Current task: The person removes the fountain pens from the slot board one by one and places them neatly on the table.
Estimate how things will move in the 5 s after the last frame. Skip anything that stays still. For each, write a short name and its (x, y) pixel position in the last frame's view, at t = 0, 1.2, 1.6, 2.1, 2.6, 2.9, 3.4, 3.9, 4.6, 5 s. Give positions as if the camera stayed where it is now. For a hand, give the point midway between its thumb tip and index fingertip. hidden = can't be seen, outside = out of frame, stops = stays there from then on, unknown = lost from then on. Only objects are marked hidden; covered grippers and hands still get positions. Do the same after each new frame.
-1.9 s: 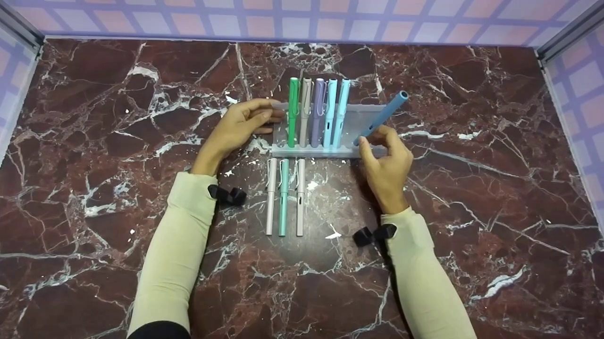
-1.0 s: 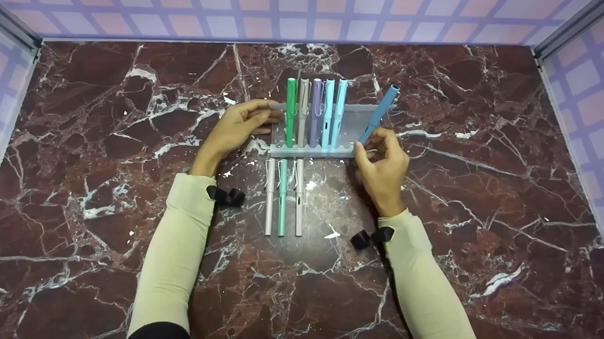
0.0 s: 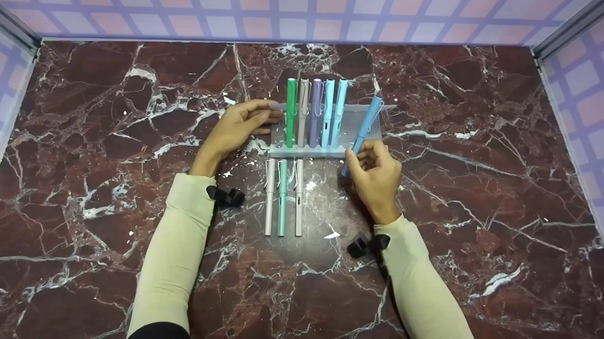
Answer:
dark blue fountain pen: (362, 135) (348, 148) (339, 158) (332, 172) (321, 187) (316, 195) (312, 199) stops
right hand: (350, 147) (343, 160) (336, 169) (330, 182) (322, 198) (319, 205) (314, 207) (312, 207) (311, 204) (315, 197)

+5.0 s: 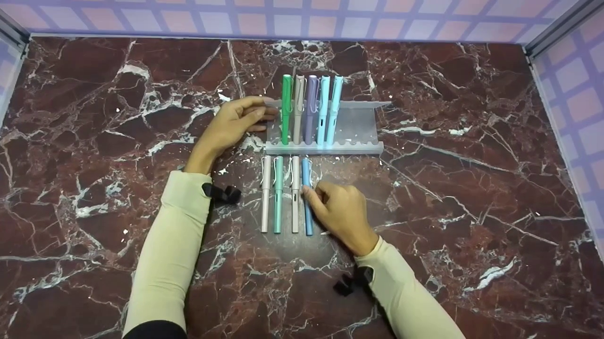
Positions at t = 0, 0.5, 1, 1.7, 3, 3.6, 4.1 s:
light blue fountain pen: (334, 109) (334, 109) (334, 109) (334, 109) (335, 110) (338, 109) (349, 108)
right hand: (311, 193) (323, 167) (340, 146) (337, 131) (328, 128) (331, 126) (337, 123)

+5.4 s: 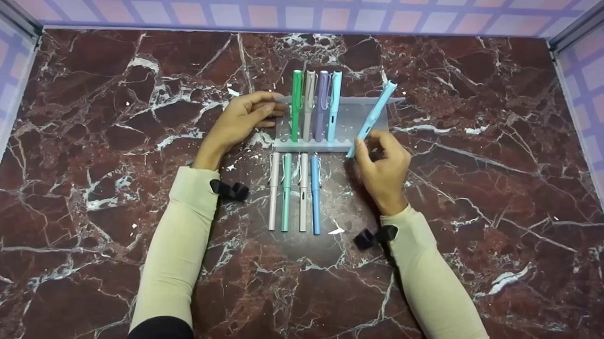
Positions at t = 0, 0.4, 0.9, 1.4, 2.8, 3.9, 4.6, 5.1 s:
light blue fountain pen: (372, 119) (368, 127) (364, 133) (362, 142) (342, 177) (338, 190) (334, 194) (332, 194)
right hand: (357, 134) (355, 142) (352, 148) (348, 156) (337, 193) (337, 207) stops

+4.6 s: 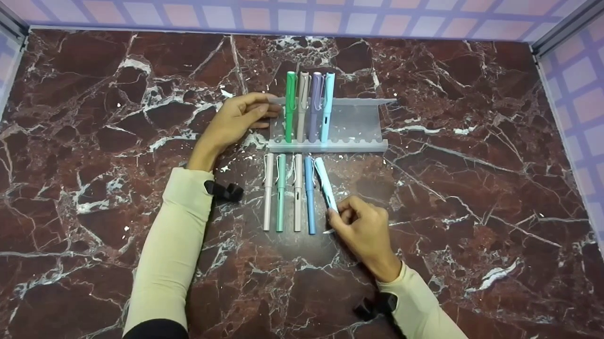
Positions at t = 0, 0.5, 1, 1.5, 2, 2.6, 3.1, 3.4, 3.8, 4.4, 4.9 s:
right hand: (332, 208) (329, 207) (327, 205) (326, 206) (326, 206) (326, 204) (342, 178) (349, 168) (349, 164) (345, 157) (338, 140)

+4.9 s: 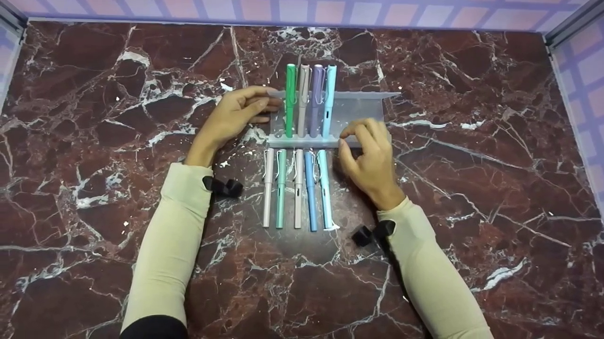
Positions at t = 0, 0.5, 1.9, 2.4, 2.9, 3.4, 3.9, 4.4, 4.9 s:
light blue fountain pen: (328, 102) (328, 102) (337, 107) (361, 107) (366, 118) (360, 134) (352, 156) (350, 180) (348, 190)
right hand: (340, 135) (332, 128) (326, 125) (341, 119) (348, 136) (348, 153) (350, 174) (355, 195) (355, 202)

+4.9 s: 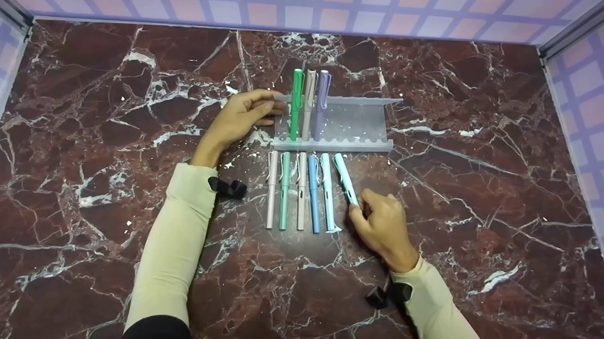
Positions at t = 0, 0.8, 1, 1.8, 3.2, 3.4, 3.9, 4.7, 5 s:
purple fountain pen: (321, 105) (321, 105) (321, 105) (321, 105) (367, 103) (374, 168) (367, 192) hidden hidden
right hand: (357, 205) (347, 202) (350, 183) (344, 171) (355, 119) (368, 169) (364, 194) (303, 120) (304, 115)

